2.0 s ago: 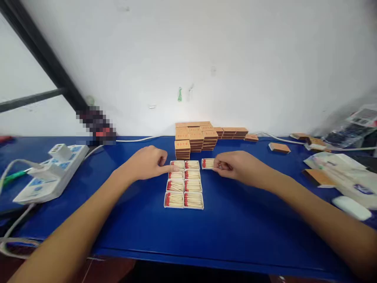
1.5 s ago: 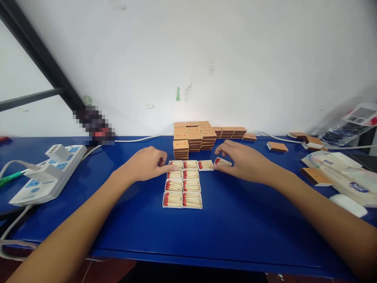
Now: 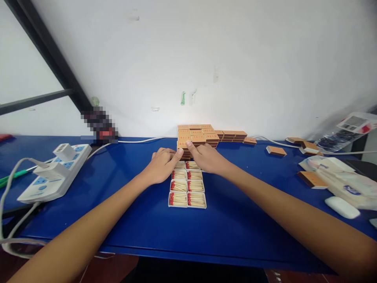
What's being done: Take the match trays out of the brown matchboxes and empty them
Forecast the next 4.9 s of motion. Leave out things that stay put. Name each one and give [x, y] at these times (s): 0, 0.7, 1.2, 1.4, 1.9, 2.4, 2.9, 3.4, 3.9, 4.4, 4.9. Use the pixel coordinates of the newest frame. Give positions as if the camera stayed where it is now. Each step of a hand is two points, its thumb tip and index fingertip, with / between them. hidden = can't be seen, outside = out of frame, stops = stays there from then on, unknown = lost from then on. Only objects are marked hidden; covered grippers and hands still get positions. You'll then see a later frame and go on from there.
brown matchbox: [184, 145] [190, 145] [226, 165] [231, 176] [230, 166] [215, 157] [220, 151] [237, 143] [251, 136] stops
white tray of matches: hidden hidden hidden hidden hidden [207, 158] [207, 153] [209, 153] [200, 148] [168, 142] [163, 154]
left hand: [184, 149]/[176, 168] [190, 150]/[178, 171] [239, 180]/[215, 205] [245, 189]/[221, 201] [227, 176]/[220, 164] [214, 168]/[209, 156] [211, 163]/[204, 148] [211, 163]/[204, 150] [201, 156]/[196, 145] [172, 148]/[166, 143] [165, 159]/[160, 154]
right hand: [184, 142]/[196, 164] [190, 140]/[202, 164] [223, 169]/[244, 194] [232, 177]/[254, 203] [232, 152]/[245, 171] [226, 155]/[222, 162] [239, 142]/[239, 152] [242, 139]/[248, 148] [252, 139]/[258, 142] [250, 141]/[252, 138] [253, 143]/[255, 139]

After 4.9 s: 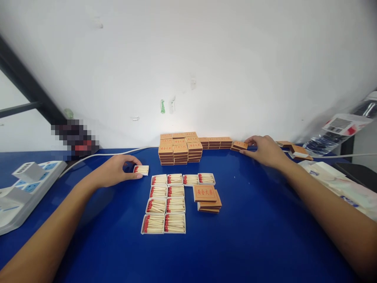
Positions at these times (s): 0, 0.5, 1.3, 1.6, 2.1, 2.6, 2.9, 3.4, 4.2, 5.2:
brown matchbox: [240, 145] [239, 145] [239, 145] [239, 145] [239, 145] [239, 145] [239, 145] [239, 145] [238, 144] [241, 154]
brown matchbox: [205, 193] [205, 193] [189, 181] [194, 183] [215, 153] [243, 139] [241, 141] [240, 140] [239, 140] [241, 150]
white tray of matches: hidden hidden hidden [177, 187] [167, 170] [132, 183] [129, 189] [120, 187] [129, 188] [129, 189]
brown matchbox sleeve: [236, 149] [236, 149] [236, 149] [236, 149] [236, 149] [236, 149] [236, 149] [236, 149] [237, 148] [239, 158]
left hand: [144, 175]/[141, 168] [153, 168]/[148, 162] [184, 190]/[186, 176] [186, 195]/[187, 173] [162, 179]/[161, 169] [126, 187]/[129, 179] [122, 194]/[123, 188] [111, 192]/[114, 186] [128, 200]/[128, 188] [128, 201]/[130, 185]
right hand: [241, 150]/[244, 146] [219, 178]/[217, 168] [198, 189]/[201, 181] [200, 178]/[207, 191] [223, 149]/[225, 158] [250, 139]/[251, 147] [246, 138]/[252, 143] [243, 142]/[247, 142] [236, 148]/[241, 139] [238, 160]/[236, 152]

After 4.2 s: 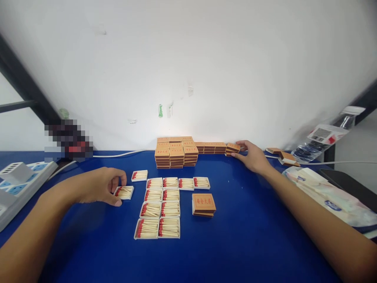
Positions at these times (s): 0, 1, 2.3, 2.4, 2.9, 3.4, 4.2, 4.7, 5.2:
brown matchbox: [233, 149] [235, 159] [202, 152] stops
brown matchbox: [233, 146] [235, 156] [202, 150] stops
white tray of matches: [124, 192] [124, 192] [124, 193] [124, 192] [125, 192] [128, 191] [135, 189] hidden hidden
brown matchbox: [204, 202] [204, 202] [204, 202] [204, 202] [204, 202] [204, 202] [197, 182] [175, 183] [187, 179]
brown matchbox sleeve: [232, 153] [233, 163] hidden hidden [202, 156] stops
left hand: [121, 204]/[122, 191] [121, 204]/[125, 188] [121, 204]/[124, 188] [121, 203]/[124, 188] [123, 203]/[126, 187] [129, 202]/[124, 193] [143, 187]/[136, 181] [173, 191]/[172, 178] [175, 193]/[170, 174]
right hand: [231, 153]/[235, 145] [232, 166]/[231, 158] [199, 155]/[206, 150] [199, 156]/[206, 150] [201, 159]/[205, 149] [205, 166]/[212, 170] [199, 192]/[197, 182] [180, 195]/[185, 177] [187, 172]/[196, 183]

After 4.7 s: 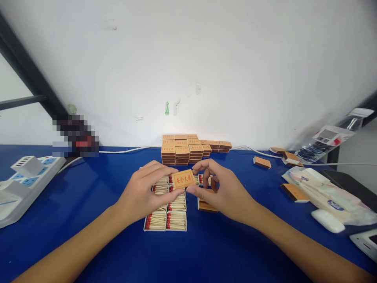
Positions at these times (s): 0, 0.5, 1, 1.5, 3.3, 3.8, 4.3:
brown matchbox: [184, 179] [195, 176] [218, 158] stops
white tray of matches: hidden [176, 182] [179, 191] [200, 233] stops
brown matchbox: [206, 204] [206, 204] [206, 204] [206, 204] [219, 153] [217, 154] [216, 151]
white tray of matches: hidden hidden hidden hidden [182, 183] [183, 186] [189, 193]
left hand: [182, 187]/[180, 174] [183, 189]/[178, 171] [186, 201]/[183, 184] [210, 257]/[204, 225] [186, 190]/[182, 176] [187, 193]/[185, 179] [191, 203]/[188, 186]
right hand: [188, 190]/[191, 174] [196, 169]/[202, 180] [220, 154]/[227, 157] [215, 160]/[221, 161] [222, 151]/[227, 158] [218, 160]/[227, 157] [220, 157]/[226, 155]

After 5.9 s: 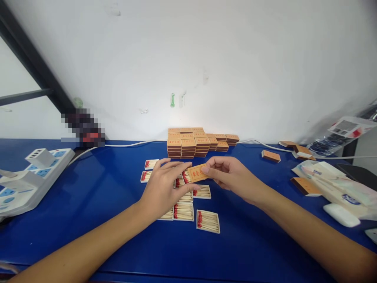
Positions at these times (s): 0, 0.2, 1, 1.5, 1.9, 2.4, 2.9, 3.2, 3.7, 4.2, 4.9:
brown matchbox: [198, 173] [204, 168] [223, 142] [224, 141] [223, 142] [223, 141] [223, 142] hidden hidden hidden hidden
white tray of matches: [186, 177] [189, 173] [206, 191] [211, 193] stops
left hand: [200, 185]/[194, 165] [198, 181]/[191, 165] [212, 199]/[210, 183] [215, 202]/[215, 185] [217, 204]/[215, 186] [174, 153]/[171, 146] [172, 156]/[168, 145] [171, 157]/[168, 147] [171, 158]/[169, 146] [180, 168]/[184, 158] [179, 169]/[184, 159]
right hand: [200, 167]/[207, 175] [207, 161]/[213, 168] [225, 144]/[232, 141] [223, 147]/[231, 142] [222, 150]/[228, 145] [226, 145]/[229, 142] [205, 155]/[207, 150] [206, 154]/[208, 144] [200, 155]/[205, 143] [200, 156]/[202, 148] [206, 154]/[207, 149]

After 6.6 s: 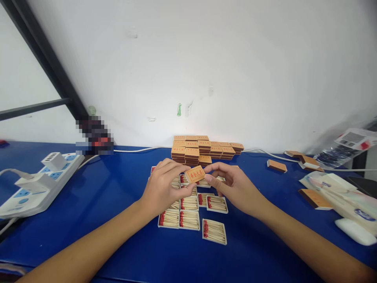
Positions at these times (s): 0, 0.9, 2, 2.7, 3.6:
brown matchbox: [195, 175] [195, 175] [219, 160] [243, 150] [238, 146]
white tray of matches: hidden hidden [204, 163] [186, 168] [197, 190]
left hand: [193, 181]/[193, 170] [192, 181]/[194, 170] [198, 183]/[191, 158] [189, 176]/[184, 163] [200, 197]/[197, 185]
right hand: [204, 174]/[204, 174] [203, 177]/[203, 175] [223, 157]/[225, 164] [245, 147]/[250, 152] [232, 175]/[233, 167]

